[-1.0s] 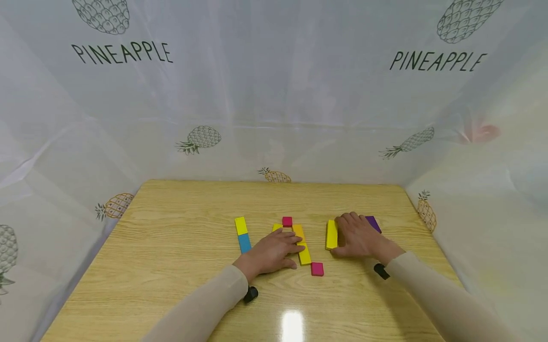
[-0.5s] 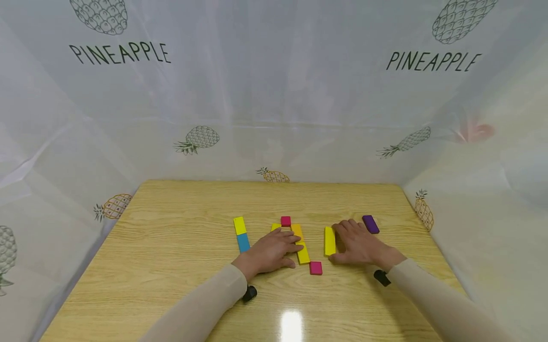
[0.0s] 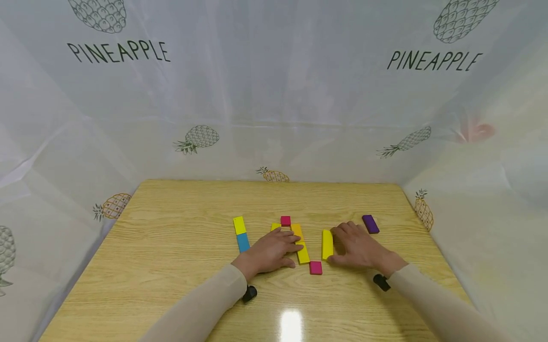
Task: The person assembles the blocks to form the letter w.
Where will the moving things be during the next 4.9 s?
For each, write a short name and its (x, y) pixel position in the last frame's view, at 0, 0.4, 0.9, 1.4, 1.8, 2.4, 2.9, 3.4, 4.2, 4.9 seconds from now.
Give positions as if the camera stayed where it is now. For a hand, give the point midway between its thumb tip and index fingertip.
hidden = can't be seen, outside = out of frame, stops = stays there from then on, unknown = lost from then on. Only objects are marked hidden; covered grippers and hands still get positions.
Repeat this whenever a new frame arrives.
purple block: (371, 224) (371, 224) (371, 224) (371, 224) (371, 224) (370, 224) (369, 224) (358, 225) (354, 227) (347, 223)
right hand: (332, 248) (331, 250) (331, 251) (331, 251) (331, 249) (361, 231) (379, 239) (365, 242) (363, 233) (356, 228)

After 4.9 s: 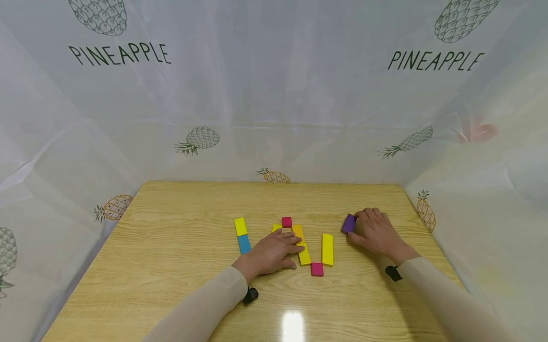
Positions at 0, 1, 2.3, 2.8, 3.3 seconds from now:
purple block: (348, 224) (327, 220) (327, 225) (327, 225) hidden
right hand: (357, 229) (335, 223) stops

